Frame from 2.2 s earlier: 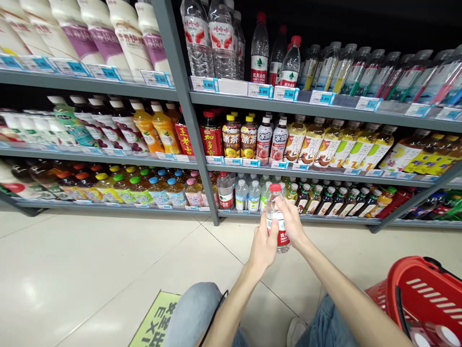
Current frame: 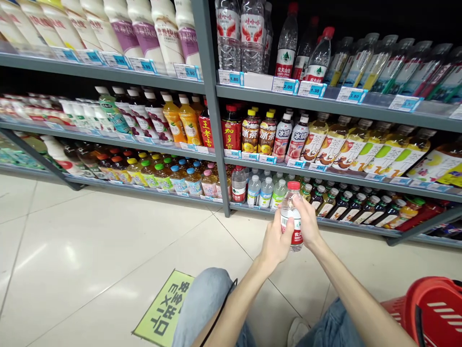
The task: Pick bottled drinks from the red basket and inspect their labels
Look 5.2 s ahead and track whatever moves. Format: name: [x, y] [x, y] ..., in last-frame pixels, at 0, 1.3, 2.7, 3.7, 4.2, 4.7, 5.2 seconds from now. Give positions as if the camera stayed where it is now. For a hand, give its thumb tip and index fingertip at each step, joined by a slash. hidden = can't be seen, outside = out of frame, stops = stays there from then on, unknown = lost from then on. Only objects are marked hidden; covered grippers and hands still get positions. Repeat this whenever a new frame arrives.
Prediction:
small red-capped water bottle: [292, 216] [292, 215] [303, 206] [307, 207] [307, 214] [317, 219] [314, 218]
left hand: [292, 217]/[288, 205] [291, 217]/[290, 205] [299, 234]/[290, 201] [302, 232]/[294, 203] [316, 244]/[297, 214] [326, 255]/[312, 229] [322, 250]/[312, 236]
right hand: [294, 197]/[288, 202] [294, 196]/[287, 200] [311, 188]/[304, 190] [325, 182]/[312, 193] [313, 184]/[302, 189] [328, 186]/[315, 195] [321, 185]/[313, 195]

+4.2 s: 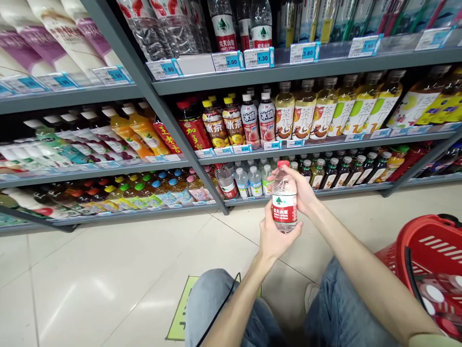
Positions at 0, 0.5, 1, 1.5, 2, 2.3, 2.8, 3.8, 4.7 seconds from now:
small red-capped water bottle: [284, 198] [292, 201] [291, 200] [291, 199] [291, 197] [287, 195] [293, 200] [291, 204] [287, 196]
left hand: [300, 223]/[277, 199] [306, 233]/[294, 210] [303, 229]/[296, 217] [303, 229]/[295, 217] [298, 225]/[282, 201] [290, 215]/[274, 196] [303, 223]/[294, 215] [276, 207]/[295, 217] [284, 209]/[285, 209]
right hand: [282, 166]/[274, 174] [294, 165]/[286, 177] [289, 165]/[285, 177] [291, 165]/[285, 177] [298, 164]/[291, 173] [294, 163]/[288, 172] [297, 168]/[290, 177] [291, 172]/[289, 181] [285, 166]/[286, 171]

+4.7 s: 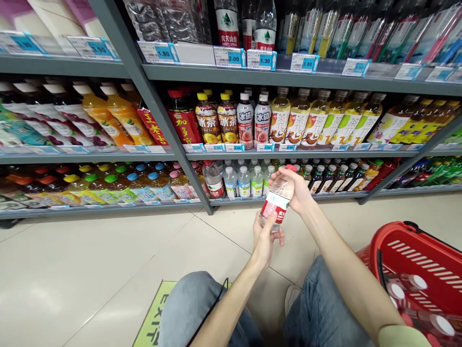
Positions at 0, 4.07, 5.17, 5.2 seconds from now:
small red-capped water bottle: [278, 199] hidden [240, 16] [240, 16]
tall red-capped water bottle: hidden outside [330, 219] [318, 218]
left hand: [275, 211]/[275, 211] [282, 261]/[289, 258] [307, 239]/[290, 200] [301, 236]/[287, 201]
right hand: [279, 169]/[279, 173] [459, 343]/outside unknown

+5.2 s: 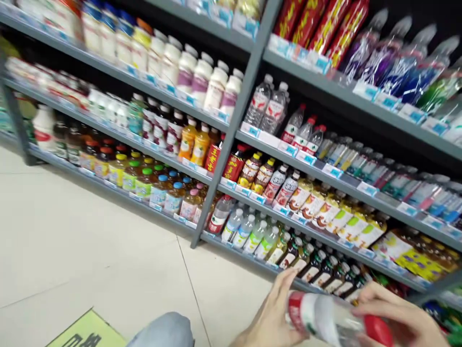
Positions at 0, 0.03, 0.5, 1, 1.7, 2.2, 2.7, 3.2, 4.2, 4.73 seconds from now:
tall red-capped water bottle: [334, 322] [321, 313] [266, 266] [297, 272] [289, 266] [295, 263] [296, 263] [294, 267] [297, 278] [297, 278]
left hand: [302, 339]/[296, 275] [297, 330]/[293, 276] [289, 300]/[273, 265] [295, 320]/[283, 268] [292, 318]/[283, 290] [294, 314]/[285, 285] [295, 314]/[286, 287] [285, 303]/[279, 270] [287, 298]/[290, 273] [298, 303]/[288, 271]

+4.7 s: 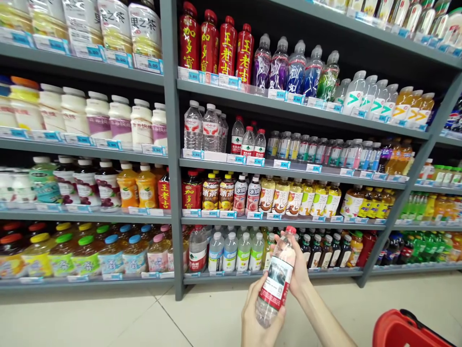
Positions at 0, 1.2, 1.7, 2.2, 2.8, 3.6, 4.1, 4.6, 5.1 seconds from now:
tall red-capped water bottle: [276, 278] [275, 283] [280, 281] [281, 275] [284, 283] [287, 282] [281, 279] stops
right hand: [288, 236]/[282, 233] [282, 242]/[280, 245] [291, 237]/[289, 241] [293, 235]/[290, 239] [296, 238]/[290, 241] [296, 240]/[292, 244] [283, 240]/[283, 241] unknown

